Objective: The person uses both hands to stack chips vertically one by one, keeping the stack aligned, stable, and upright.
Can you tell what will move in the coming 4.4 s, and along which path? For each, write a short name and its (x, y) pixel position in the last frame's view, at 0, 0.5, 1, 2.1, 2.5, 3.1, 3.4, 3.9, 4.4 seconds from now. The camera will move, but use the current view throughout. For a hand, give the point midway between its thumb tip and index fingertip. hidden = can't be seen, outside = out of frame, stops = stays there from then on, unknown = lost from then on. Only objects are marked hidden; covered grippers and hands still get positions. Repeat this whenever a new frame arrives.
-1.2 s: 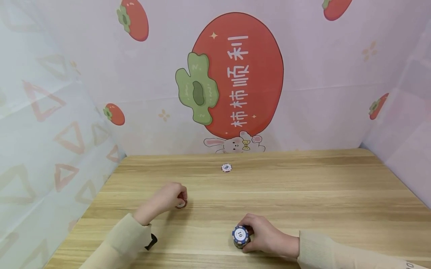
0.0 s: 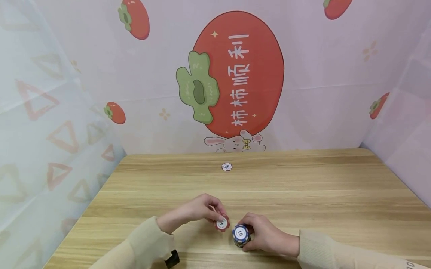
red poker chip marked 5: (222, 223) (230, 227) (237, 231) stops
left hand: (221, 220) (227, 224) (232, 227) (232, 214) (227, 192) (230, 171) (229, 169) (229, 170) (223, 172)

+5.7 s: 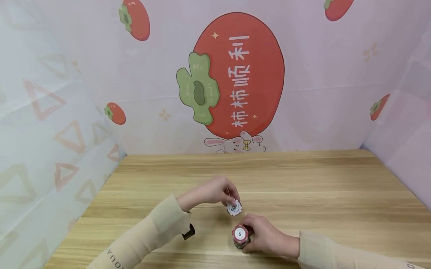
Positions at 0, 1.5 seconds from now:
white poker chip: (234, 208) (240, 232)
left hand: (234, 205) (237, 229)

